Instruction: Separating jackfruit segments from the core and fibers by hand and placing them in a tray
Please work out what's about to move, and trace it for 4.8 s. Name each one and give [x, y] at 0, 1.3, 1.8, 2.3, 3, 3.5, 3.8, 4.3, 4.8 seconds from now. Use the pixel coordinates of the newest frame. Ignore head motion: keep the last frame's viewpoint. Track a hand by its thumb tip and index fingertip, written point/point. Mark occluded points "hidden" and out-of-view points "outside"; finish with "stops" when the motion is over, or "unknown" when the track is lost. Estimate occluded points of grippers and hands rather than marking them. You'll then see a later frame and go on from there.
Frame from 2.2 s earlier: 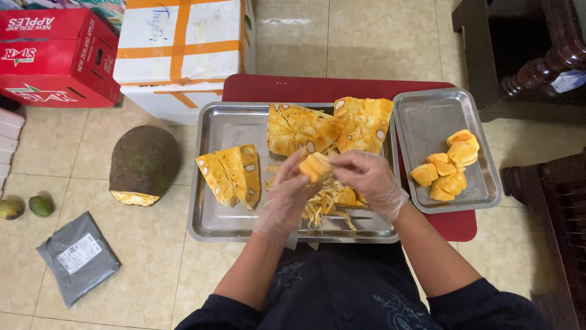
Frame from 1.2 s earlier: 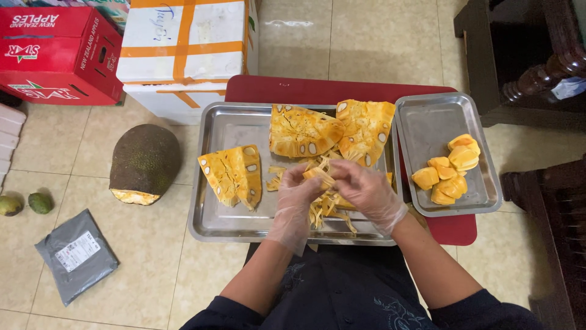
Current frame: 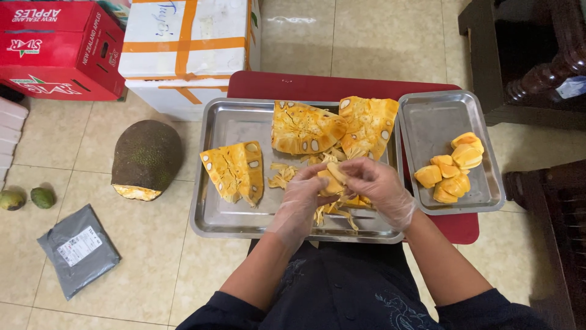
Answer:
yellow jackfruit pod: [331, 180] [325, 178] [327, 181] [327, 178] [342, 177] [328, 169] [335, 174] [341, 174] [343, 177]
left hand: [330, 180]/[328, 166] [324, 195]/[303, 148] [327, 201]/[304, 149] [333, 193]/[301, 147] [348, 194]/[327, 146] [328, 178]/[306, 139] [336, 183]/[310, 143] [347, 189]/[318, 140] [346, 191]/[322, 140]
right hand: [345, 184]/[339, 165] [332, 179]/[334, 176] [333, 179]/[337, 181] [353, 171]/[353, 173] [351, 178]/[351, 182] [372, 177]/[377, 177] [353, 175]/[356, 173] [350, 178]/[351, 176] [353, 179]/[355, 178]

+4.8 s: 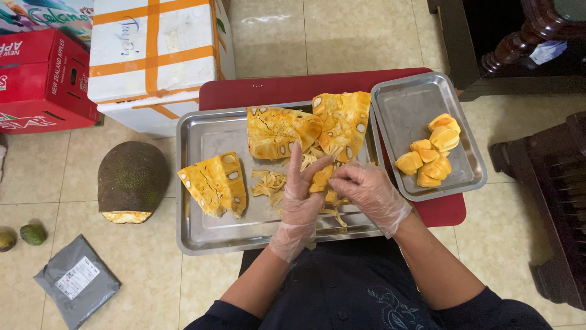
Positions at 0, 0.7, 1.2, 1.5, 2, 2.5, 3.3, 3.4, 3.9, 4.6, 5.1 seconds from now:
yellow jackfruit pod: [320, 178] [319, 175] [306, 171] [301, 165] [311, 163] [318, 167] [317, 167] [319, 168] [316, 170] [316, 173] [314, 183]
left hand: [326, 191]/[294, 144] [327, 191]/[290, 143] [305, 180]/[280, 148] [297, 175]/[281, 148] [312, 175]/[279, 129] [315, 169]/[288, 136] [311, 164]/[291, 139] [313, 166]/[292, 141] [312, 166]/[292, 140] [315, 168]/[295, 147] [309, 174]/[302, 146]
right hand: [331, 178]/[333, 177] [330, 174]/[332, 176] [343, 179]/[345, 183] [338, 177]/[340, 182] [324, 171]/[322, 177] [329, 179]/[334, 180] [332, 176]/[334, 170] [333, 175]/[337, 171] [329, 178]/[335, 175] [328, 175]/[335, 174] [348, 175]/[348, 173]

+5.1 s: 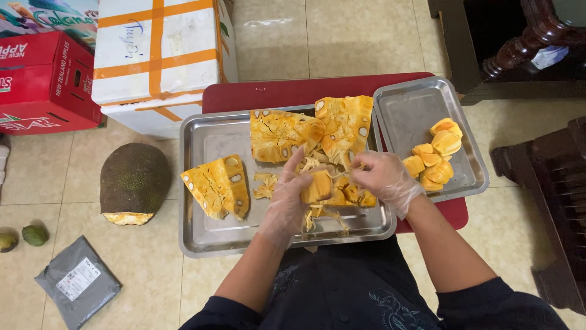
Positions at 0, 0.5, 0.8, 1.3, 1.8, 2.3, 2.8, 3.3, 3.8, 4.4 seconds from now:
yellow jackfruit pod: [317, 186] [323, 191] [311, 186] [319, 190] [315, 183] [283, 162] [298, 173] [311, 174] [322, 170] [416, 152]
left hand: [311, 177]/[304, 149] [318, 192]/[309, 152] [304, 183]/[297, 152] [315, 192]/[307, 150] [317, 191]/[303, 141] [276, 163]/[271, 143] [284, 167]/[280, 146] [273, 163]/[287, 144] [297, 168]/[292, 142] [266, 169]/[265, 150]
right hand: [350, 178]/[350, 177] [344, 175]/[352, 180] [343, 175]/[344, 171] [331, 181]/[330, 172] [340, 178]/[340, 177] [325, 197]/[327, 196] [340, 170]/[341, 168] [320, 187]/[324, 165] [322, 195]/[328, 159] [406, 150]/[404, 159]

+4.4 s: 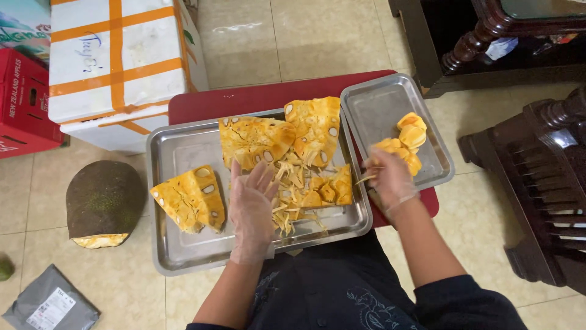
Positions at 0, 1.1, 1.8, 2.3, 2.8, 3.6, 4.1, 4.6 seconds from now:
yellow jackfruit pod: [385, 148] [373, 127] stops
left hand: [236, 179]/[235, 160] [226, 189]/[220, 179] [214, 194]/[201, 184] [215, 196]/[208, 187] [241, 200]/[244, 195] [254, 193]/[254, 180] [309, 201]/[309, 186] [331, 208]/[324, 183]
right hand: [375, 148]/[374, 156] [311, 185]/[312, 185] [308, 185]/[310, 185] [296, 164]/[296, 164] [318, 175]/[316, 169] [318, 205]/[314, 196] [351, 185]/[350, 157] [336, 195]/[332, 174]

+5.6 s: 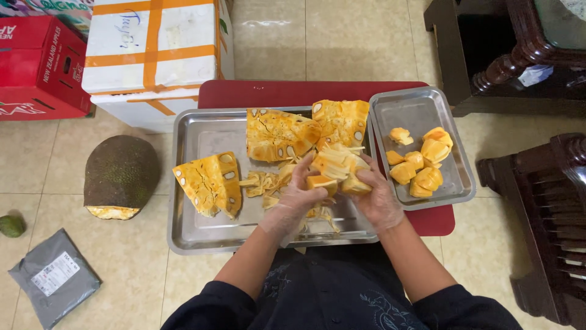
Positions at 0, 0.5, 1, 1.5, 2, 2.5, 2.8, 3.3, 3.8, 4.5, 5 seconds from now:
small jackfruit chunk with pods and fibers: [338, 171] [293, 178] [313, 178] [326, 173] [316, 178] [316, 181] [316, 181] [302, 168] stops
yellow jackfruit pod with pale fibers: hidden hidden hidden hidden [308, 201] [306, 202] [305, 201] [294, 195] [300, 184] [305, 184] [307, 180]
left hand: [330, 194]/[312, 155] [274, 165]/[295, 164] [324, 197]/[312, 154] [330, 196]/[300, 149] [322, 180]/[306, 152] [314, 168]/[313, 172] [305, 168]/[311, 175] [280, 171]/[290, 173] [293, 176]/[289, 167] [304, 183]/[293, 160] [307, 176]/[295, 158]
right hand: [357, 173]/[359, 154] [357, 176]/[354, 154] [324, 182]/[339, 137] [338, 169]/[342, 146] [344, 176]/[344, 146] [341, 173]/[335, 159] [347, 170]/[339, 159] [347, 176]/[346, 159] [310, 186]/[307, 172] [323, 190]/[318, 186] [322, 190]/[317, 187]

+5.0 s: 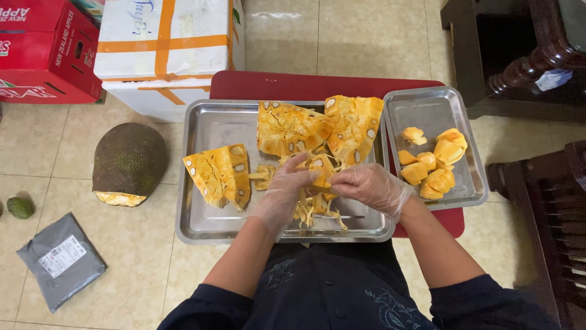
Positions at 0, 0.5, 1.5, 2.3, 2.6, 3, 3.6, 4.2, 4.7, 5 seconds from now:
left hand: [320, 174]/[307, 155] [330, 183]/[311, 152] [318, 167]/[318, 166] [315, 165]/[321, 165] [306, 161]/[314, 163] [311, 158]/[320, 162] [311, 168]/[320, 169] [303, 162]/[311, 161] [304, 164]/[308, 162] [299, 162]/[308, 159]
right hand: [333, 189]/[329, 186] [329, 187]/[329, 184] [338, 187]/[334, 179] [333, 180]/[332, 175] [343, 160]/[356, 168] [317, 197]/[318, 182] [344, 160]/[351, 160] [321, 189]/[323, 188] [327, 187]/[330, 191] [327, 189]/[331, 186]

